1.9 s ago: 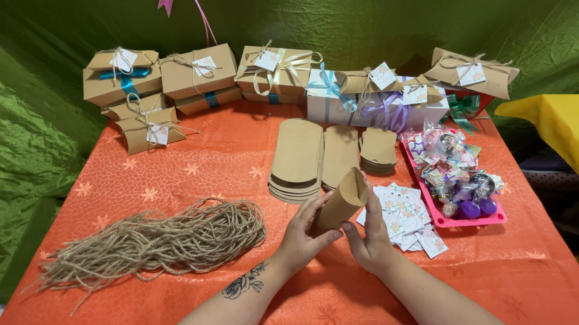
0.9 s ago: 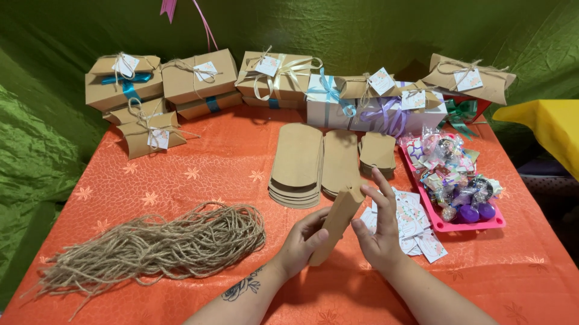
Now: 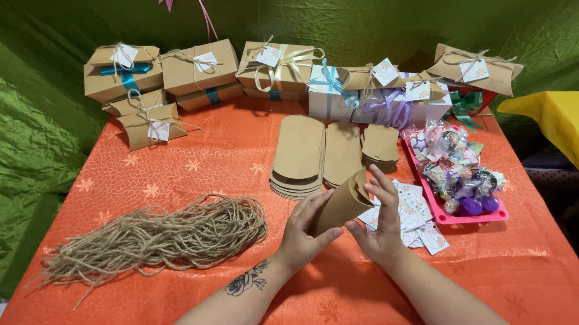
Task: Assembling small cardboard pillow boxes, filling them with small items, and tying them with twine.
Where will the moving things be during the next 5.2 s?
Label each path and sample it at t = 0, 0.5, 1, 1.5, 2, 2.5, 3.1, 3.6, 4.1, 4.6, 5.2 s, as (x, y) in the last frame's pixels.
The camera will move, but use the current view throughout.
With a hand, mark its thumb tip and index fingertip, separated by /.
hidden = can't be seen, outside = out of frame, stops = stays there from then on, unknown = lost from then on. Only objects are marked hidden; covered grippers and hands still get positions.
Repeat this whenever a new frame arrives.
kraft cardboard pillow box: (343, 204) (345, 208) (355, 220) (337, 212) (330, 199) (338, 204) (336, 206) (334, 203) (334, 202) (336, 202) (332, 197)
left hand: (341, 230)/(333, 191) (343, 233)/(339, 195) (338, 253)/(350, 204) (347, 237)/(329, 187) (339, 222)/(322, 182) (348, 235)/(332, 185) (347, 234)/(330, 183) (344, 231)/(325, 182) (344, 230)/(326, 182) stops
right hand: (347, 221)/(365, 187) (351, 226)/(362, 201) (358, 185)/(344, 185) (336, 202)/(326, 201) (342, 198)/(337, 219) (345, 198)/(335, 195) (342, 197)/(333, 194) (338, 197)/(331, 197) (337, 196)/(332, 200) (339, 197)/(336, 204) (346, 193)/(336, 190)

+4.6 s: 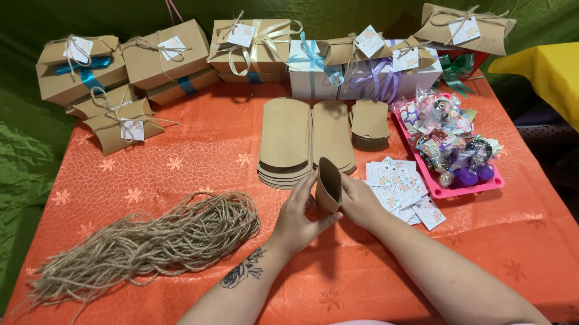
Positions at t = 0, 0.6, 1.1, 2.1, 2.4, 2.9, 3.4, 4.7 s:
right hand: (330, 183)/(328, 189) (337, 177)/(326, 176) (341, 175)/(330, 172) (481, 102)/(474, 104) (460, 118)/(457, 121) (409, 155)/(411, 137) (428, 136)/(426, 135) (427, 163)/(427, 143)

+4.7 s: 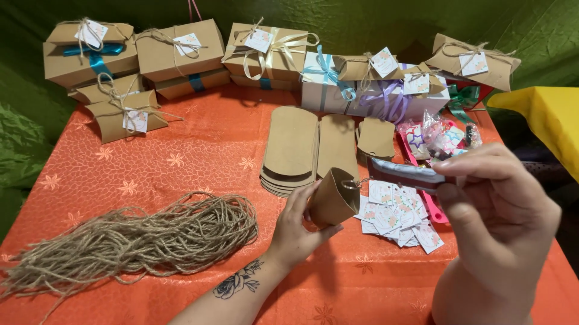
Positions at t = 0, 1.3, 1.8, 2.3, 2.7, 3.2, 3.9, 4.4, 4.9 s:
kraft cardboard pillow box: (333, 199) (329, 198) (328, 196) (324, 194) (339, 194) (325, 199) (330, 202) (326, 205) (305, 208)
small patterned keychain gift: (405, 173) (364, 175) hidden hidden hidden hidden hidden hidden hidden
left hand: (340, 226)/(320, 182) (338, 225)/(318, 180) (337, 225)/(317, 180) (333, 226)/(324, 179) (317, 212)/(327, 187) (302, 202)/(340, 197) (328, 220)/(329, 184) (323, 223)/(334, 190) (284, 206)/(322, 195)
right hand: (447, 187)/(449, 167) (382, 179)/(373, 159) (375, 176)/(366, 155) (326, 214)/(319, 146) (356, 202)/(327, 146) (335, 181)/(317, 150) (318, 210)/(341, 164) (329, 208)/(346, 178) (318, 225)/(331, 201)

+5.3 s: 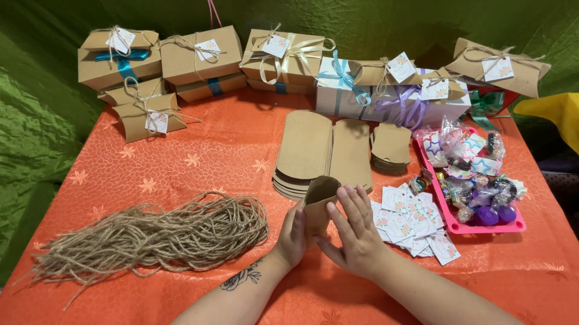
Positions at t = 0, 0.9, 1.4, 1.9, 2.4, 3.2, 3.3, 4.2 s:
kraft cardboard pillow box: (319, 207) (319, 215) (322, 214) (323, 215) (322, 214) (321, 216) (322, 214) (340, 207)
left hand: (300, 207)/(332, 188) (296, 209)/(336, 206) (300, 211)/(339, 204) (302, 205)/(339, 200) (304, 212)/(336, 186) (305, 214)/(334, 186) (309, 219)/(330, 181) (350, 229)/(342, 200)
right hand: (316, 234)/(328, 207) (323, 224)/(336, 195) (323, 223)/(327, 190) (324, 224)/(319, 205) (332, 223)/(318, 211) (327, 223)/(326, 205) (334, 219)/(322, 209) (351, 201)/(353, 190)

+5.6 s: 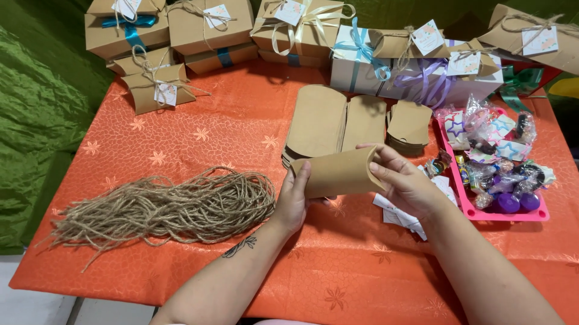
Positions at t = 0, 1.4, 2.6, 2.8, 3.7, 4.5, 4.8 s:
kraft cardboard pillow box: (338, 173) (335, 211) (322, 212) stops
strand of jute twine: hidden hidden (259, 170) (256, 168) (298, 114) (417, 100) (416, 111)
left hand: (306, 163)/(311, 164) (329, 179)/(333, 169) (253, 166)/(259, 160) (248, 168)/(253, 149) (213, 146)/(224, 146) (307, 126)/(326, 120) (307, 141)/(323, 138)
right hand: (371, 166)/(361, 146) (339, 224)/(339, 191) (267, 185)/(265, 167) (269, 177)/(262, 163) (383, 99)/(388, 75) outside (578, 81)/(573, 73)

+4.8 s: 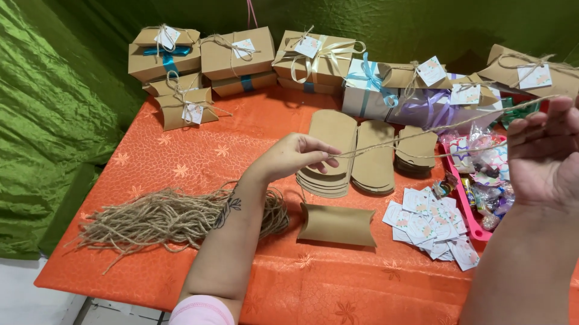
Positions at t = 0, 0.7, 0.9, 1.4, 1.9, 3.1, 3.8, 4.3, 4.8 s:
strand of jute twine: (425, 132) (378, 156) (377, 160) (384, 147) (353, 170) (367, 158) (353, 169) (353, 174) (346, 150)
left hand: (327, 156)/(340, 154) (315, 145)/(332, 135) (308, 141)/(313, 138) (366, 183)/(362, 187) (354, 177)/(358, 152) (350, 149)/(338, 121) (349, 142)/(351, 138) (354, 156)/(355, 148) (333, 133)/(331, 128)
right hand: (570, 109)/(565, 103) (459, 147)/(453, 133) (463, 135)/(450, 130) (429, 147)/(416, 137) (356, 183)/(357, 174) (374, 150)/(371, 152) (358, 160)/(350, 164) (357, 162)/(348, 165) (363, 168)/(363, 168)

